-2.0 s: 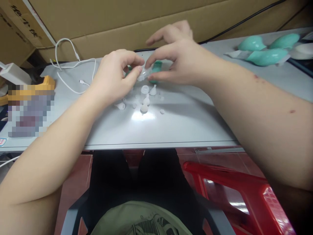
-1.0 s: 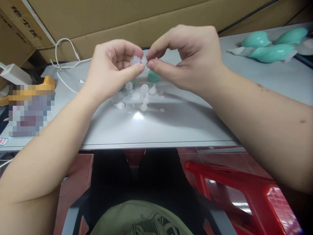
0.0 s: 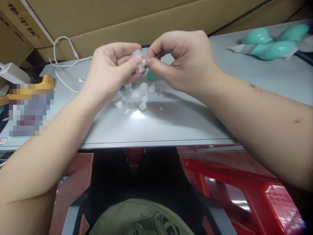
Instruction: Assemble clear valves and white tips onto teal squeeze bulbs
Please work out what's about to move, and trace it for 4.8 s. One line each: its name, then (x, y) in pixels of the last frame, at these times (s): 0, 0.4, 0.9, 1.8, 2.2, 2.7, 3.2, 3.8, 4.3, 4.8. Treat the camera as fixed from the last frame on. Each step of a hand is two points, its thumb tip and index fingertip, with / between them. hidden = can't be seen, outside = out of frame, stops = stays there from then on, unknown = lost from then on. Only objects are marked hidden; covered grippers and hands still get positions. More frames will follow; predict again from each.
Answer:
clear plastic valve: (139, 61) (138, 63) (141, 66) (142, 68) (143, 68) (145, 61) (143, 62) (146, 60) (153, 67) (156, 86)
left hand: (150, 57)/(144, 50) (153, 57)/(145, 54) (154, 57)/(150, 56) (155, 63)/(151, 58) (157, 62)/(157, 58) (151, 56)/(147, 51) (147, 59)/(150, 46) (155, 64)/(153, 38) (145, 60)/(141, 29) (129, 50)/(122, 46)
right hand: (151, 59)/(151, 68) (147, 66)/(152, 66) (147, 68)/(155, 67) (143, 73)/(152, 72) (145, 74)/(153, 72) (145, 68)/(153, 66) (161, 55)/(167, 60) (162, 71)/(168, 70) (155, 65)/(154, 65) (160, 69)/(159, 67)

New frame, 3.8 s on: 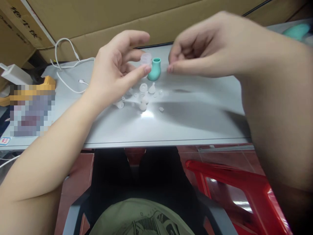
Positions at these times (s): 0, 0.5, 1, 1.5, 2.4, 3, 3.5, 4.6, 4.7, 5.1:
clear plastic valve: (146, 62) (153, 68) (155, 87) stops
white pointed tip: (119, 104) (119, 104) (119, 104) (120, 103) (122, 102) (125, 75) (125, 70) stops
left hand: (155, 65)/(152, 40) (145, 61)/(141, 32) (129, 51)/(122, 48) (113, 89)/(108, 92) (117, 105)/(119, 106) (124, 81)/(124, 84) (125, 77)/(125, 81) (124, 76)/(124, 81) (125, 76)/(124, 79) (125, 76)/(127, 77)
right hand: (162, 72)/(168, 70) (155, 66)/(154, 65) (160, 69)/(159, 68) unknown

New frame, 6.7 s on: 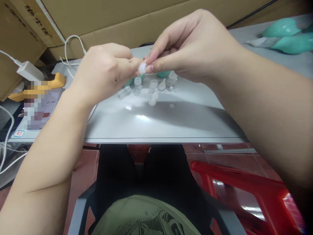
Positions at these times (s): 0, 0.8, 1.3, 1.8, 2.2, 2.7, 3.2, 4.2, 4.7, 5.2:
white pointed tip: (142, 68) (141, 64) (143, 67) (142, 66) (132, 88) (129, 100) (125, 102) stops
clear plastic valve: (124, 92) (124, 92) (124, 92) (124, 92) (126, 91) (128, 90) (130, 90) (133, 65) (134, 60) (135, 56)
left hand: (138, 68)/(133, 81) (143, 67)/(138, 76) (139, 69)/(137, 79) (145, 68)/(138, 78) (135, 92)/(130, 91) (127, 104)/(127, 102) (131, 94)/(119, 91) (134, 70)/(140, 69) (130, 64)/(140, 51) (133, 64)/(140, 47)
right hand: (143, 73)/(146, 63) (144, 66)/(145, 59) (146, 71)/(146, 63) (145, 68)/(145, 59) (144, 71)/(139, 74) (136, 96)/(134, 97) (140, 93)/(139, 98) (142, 60)/(145, 63) (143, 56)/(142, 51) (142, 58)/(138, 55)

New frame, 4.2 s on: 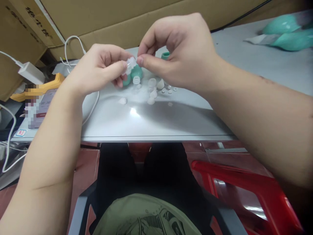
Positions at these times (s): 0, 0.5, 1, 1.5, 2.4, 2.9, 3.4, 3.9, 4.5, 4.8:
clear plastic valve: (130, 65) (130, 60) (131, 56) (132, 56) (135, 53) (136, 55) (138, 59) stops
left hand: (131, 69)/(137, 69) (128, 64)/(137, 51) (130, 64)/(137, 47) (132, 63)/(137, 45) (140, 58)/(145, 53) (138, 61)/(142, 66) (141, 63)/(149, 54) (144, 70)/(143, 58) (144, 67)/(137, 62) (146, 69)/(137, 63)
right hand: (139, 60)/(141, 63) (139, 56)/(138, 51) (138, 58)/(134, 56) (137, 61)/(136, 55) (132, 66)/(146, 47) (135, 66)/(138, 45) (137, 65)/(133, 57) (137, 66)/(138, 60) (136, 68)/(138, 61) (140, 65)/(140, 62)

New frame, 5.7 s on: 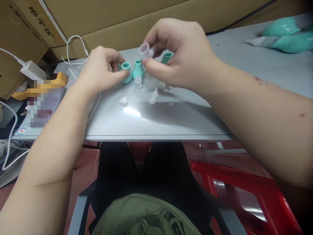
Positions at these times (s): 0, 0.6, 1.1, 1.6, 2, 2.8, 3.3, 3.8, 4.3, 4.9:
clear plastic valve: (146, 51) (149, 45) (146, 49) (147, 48) (147, 45) (145, 45) (144, 51) (145, 50) (145, 49) (144, 53)
teal squeeze bulb: (126, 73) (121, 50) (130, 69) (130, 68) (128, 64) (125, 59) (125, 62) (125, 60) (124, 60) (124, 63)
left hand: (134, 75)/(124, 70) (127, 35)/(118, 38) (140, 72)/(139, 62) (145, 73)/(142, 65) (142, 70)/(141, 64) (144, 61)/(138, 57) (139, 66)/(140, 61) (141, 64)/(141, 58) (140, 62)/(142, 57) (144, 71)/(139, 63)
right hand: (148, 62)/(147, 57) (146, 57)/(148, 52) (147, 55)/(149, 49) (146, 51)/(150, 47) (148, 47)/(150, 45) (141, 51)/(146, 46) (143, 57)/(142, 60) (142, 57)/(143, 62) (142, 56)/(143, 63) (142, 60)/(141, 66)

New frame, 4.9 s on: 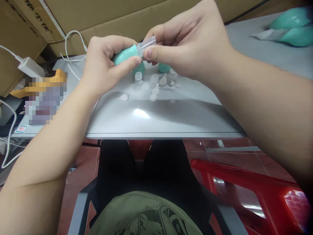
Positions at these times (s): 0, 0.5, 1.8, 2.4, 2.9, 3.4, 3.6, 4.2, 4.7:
white pointed tip: (124, 97) (124, 97) (124, 99) (138, 66) (146, 42) (147, 39) (148, 40) (146, 43) (145, 46)
clear plastic valve: (146, 45) (146, 46) (136, 44) (128, 41) (134, 49) (133, 49) (132, 47) (135, 50) (135, 52)
teal squeeze bulb: (125, 56) (126, 57) (121, 55) (117, 54) (120, 61) (118, 59) (116, 58) (120, 58) (120, 60)
left hand: (146, 64)/(141, 56) (143, 60)/(144, 54) (139, 52)/(135, 48) (141, 54)/(131, 51) (136, 61)/(133, 62) (141, 57)/(135, 59) (139, 52)/(134, 58) (141, 55)/(137, 59) (139, 59)/(136, 62)
right hand: (144, 53)/(143, 59) (143, 54)/(143, 61) (128, 98)/(129, 99) (134, 71)/(134, 74) (146, 38)/(148, 28) (143, 50)/(147, 31) (142, 52)/(147, 32) (140, 55)/(143, 38) (141, 58)/(143, 38)

